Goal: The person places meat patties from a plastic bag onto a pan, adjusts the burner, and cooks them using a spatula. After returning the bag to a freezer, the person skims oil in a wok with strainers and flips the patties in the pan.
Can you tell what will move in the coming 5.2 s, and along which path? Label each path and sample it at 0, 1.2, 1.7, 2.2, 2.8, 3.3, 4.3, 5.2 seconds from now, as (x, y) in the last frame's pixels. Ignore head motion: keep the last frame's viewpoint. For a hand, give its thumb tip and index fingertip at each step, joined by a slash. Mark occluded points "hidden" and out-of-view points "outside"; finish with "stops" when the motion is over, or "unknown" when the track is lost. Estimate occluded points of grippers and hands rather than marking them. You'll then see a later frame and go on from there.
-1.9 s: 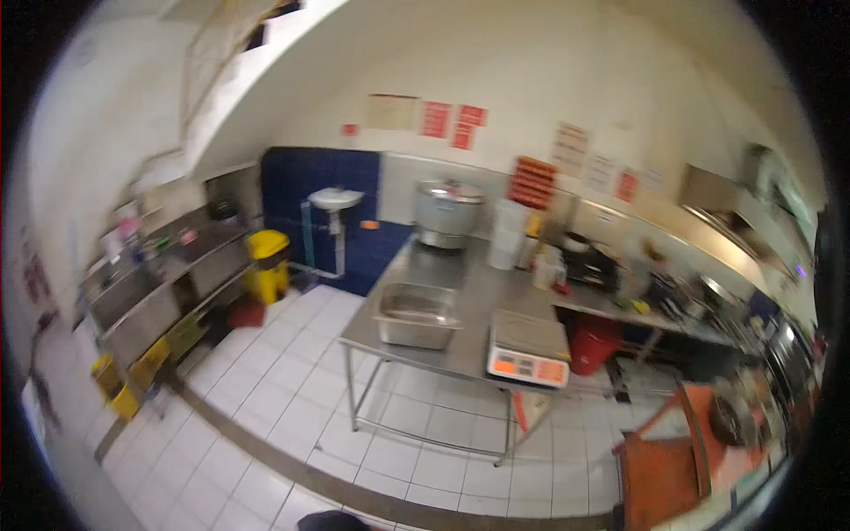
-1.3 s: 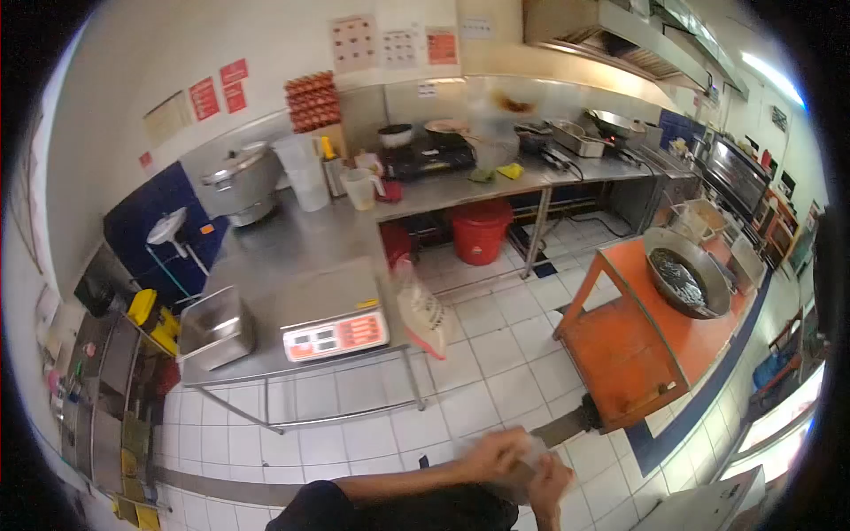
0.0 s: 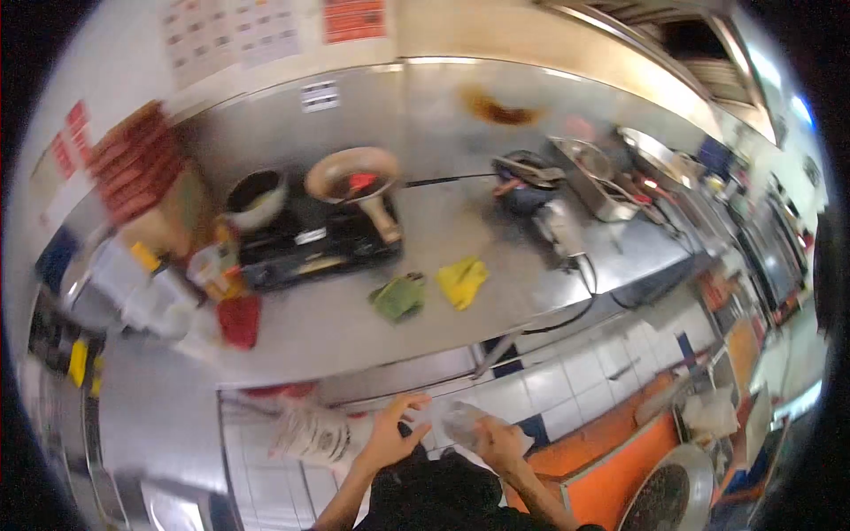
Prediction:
clear plastic bag of patties: (458, 423) (503, 248) (500, 255) (498, 259) (498, 258) (493, 254) (509, 251) (520, 255)
black-handled scissors: (413, 279) (425, 267) (453, 238) (466, 243) (474, 242) (485, 249) hidden hidden
left hand: (430, 421)/(427, 404) (424, 277)/(414, 269) (450, 250)/(452, 231) (450, 243)/(462, 233) (464, 236)/(473, 230) (481, 241)/(489, 233) (489, 245)/(499, 236) (505, 250)/(506, 248)
right hand: (480, 427)/(482, 428) (511, 236)/(513, 242) (489, 234)/(490, 229) (491, 236)/(488, 232) (490, 237)/(489, 234) (502, 241)/(498, 235) (528, 241)/(527, 238) (541, 238)/(537, 240)

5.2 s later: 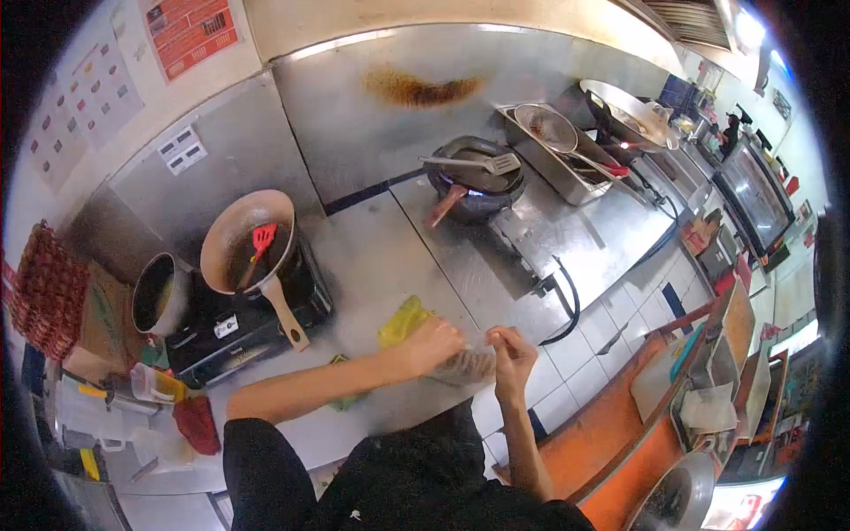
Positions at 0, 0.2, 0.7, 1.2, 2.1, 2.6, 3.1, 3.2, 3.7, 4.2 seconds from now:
clear plastic bag of patties: (466, 364) (466, 364) (441, 362) (458, 373) (463, 359) (473, 351) (499, 340) (470, 350) (465, 344) (471, 334)
left hand: (446, 349)/(447, 344) (443, 356)/(451, 343) (374, 379)/(372, 374) (451, 371)/(443, 359) (456, 366)/(438, 356) (447, 364)/(438, 351) unknown
right hand: (494, 333)/(489, 334) (496, 327)/(492, 329) (464, 360)/(475, 344) (470, 362)/(472, 359) (476, 366)/(465, 348) (460, 367)/(445, 346) (481, 363)/(466, 348) (466, 366)/(451, 348) (478, 341)/(477, 333) (487, 329)/(488, 321)

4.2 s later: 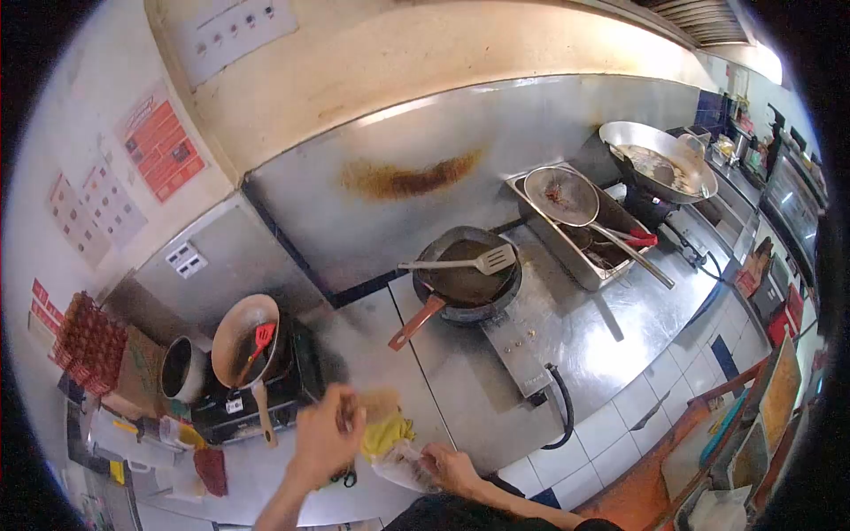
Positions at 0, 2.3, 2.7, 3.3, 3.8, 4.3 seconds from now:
clear plastic bag of patties: (405, 466) hidden hidden (400, 475) (400, 476) (386, 478)
slotted metal spatula: (465, 263) hidden (489, 258) (414, 336) (365, 383) (335, 412)
round meat patty: (376, 402) (455, 251) stops
round meat patty: (384, 402) (466, 279) stops

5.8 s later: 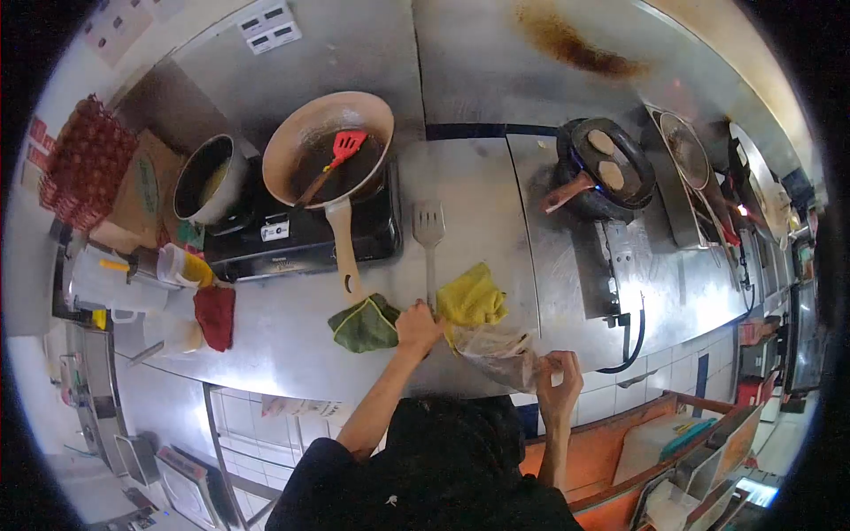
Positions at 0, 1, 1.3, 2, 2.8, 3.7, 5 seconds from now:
clear plastic bag of patties: (499, 356) (509, 355) (509, 355) (525, 365) (536, 360) stops
slotted metal spatula: (430, 259) (437, 279) (440, 276) (452, 266) (634, 160) (611, 169) (646, 154)
left hand: (441, 315)/(420, 311) (405, 326)/(421, 342) (419, 327)/(433, 342) (438, 310)/(438, 320) (610, 165)/(596, 157) (572, 189)/(560, 175) (620, 156)/(607, 146)

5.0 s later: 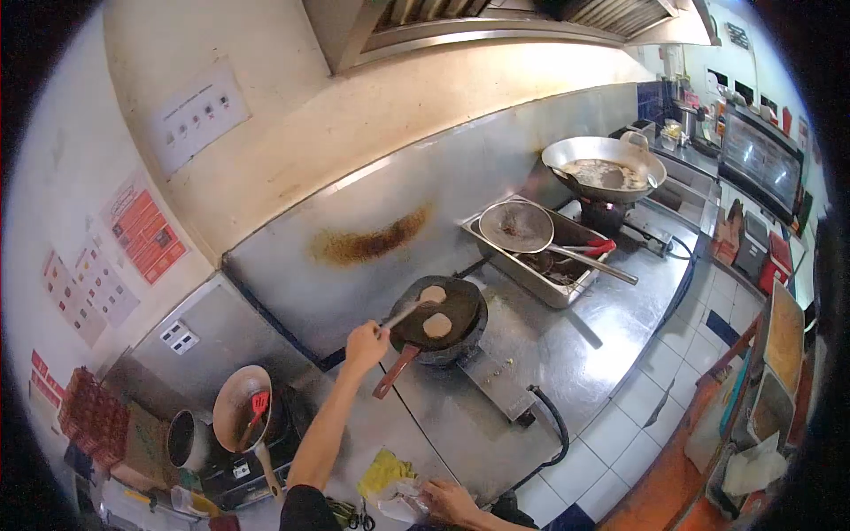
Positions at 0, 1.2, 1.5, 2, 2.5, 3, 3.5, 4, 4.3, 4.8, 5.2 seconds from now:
clear plastic bag of patties: (402, 502) (402, 502) (401, 501) (405, 501) (400, 502) (389, 507) (380, 511) (384, 517) (395, 517) (400, 514) (401, 515)
slotted metal spatula: (409, 309) (415, 311) (421, 322) (414, 313) (388, 342) (360, 370) (360, 370) (332, 437) (339, 443) (401, 333) (409, 334)
left hand: (387, 331)/(378, 330) (398, 325)/(388, 329) (399, 340)/(387, 342) (398, 334)/(389, 335) (376, 365)/(366, 362) (351, 514)/(348, 507) (313, 491)/(312, 487) (334, 471)/(326, 466) (337, 471)/(330, 468) (376, 363)/(382, 372) (358, 358)/(346, 357)
right hand: (425, 503)/(421, 490) (424, 501)/(422, 489) (423, 504)/(419, 492) (425, 500)/(425, 492) (423, 494)/(424, 490) (411, 496)/(412, 493) (411, 512)/(414, 514) (416, 517)/(420, 519) (421, 517)/(423, 517) (424, 516)/(422, 507) (424, 518)/(418, 506)

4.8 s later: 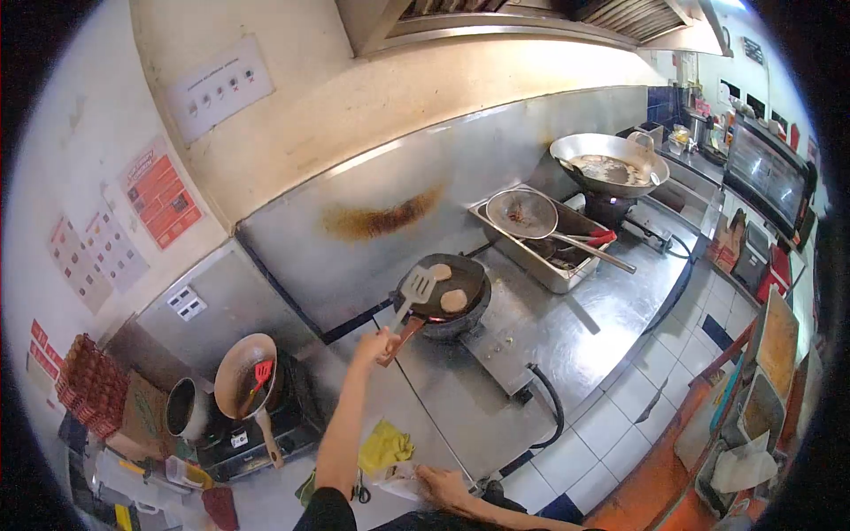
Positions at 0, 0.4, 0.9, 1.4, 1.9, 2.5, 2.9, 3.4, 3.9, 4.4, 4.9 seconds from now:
clear plastic bag of patties: (398, 481) (400, 481) (402, 478) (397, 478) (396, 485) (412, 480) (416, 476) (416, 476) (402, 480) (386, 481) (385, 485)
left hand: (384, 329)/(389, 339) (367, 322)/(355, 322) (321, 446)/(319, 434) (357, 485)/(360, 479) (392, 487)/(393, 476) (397, 474)/(396, 466) (398, 475)/(394, 465) (395, 469)/(393, 460) (389, 473)/(383, 459) (383, 481)/(380, 469) (381, 481)/(379, 472)
right hand: (422, 484)/(421, 475) (422, 486)/(417, 473) (417, 477)/(420, 471) (417, 473)/(424, 473) (414, 470)/(422, 474) (529, 398)/(530, 403) (529, 394)/(524, 403) stops

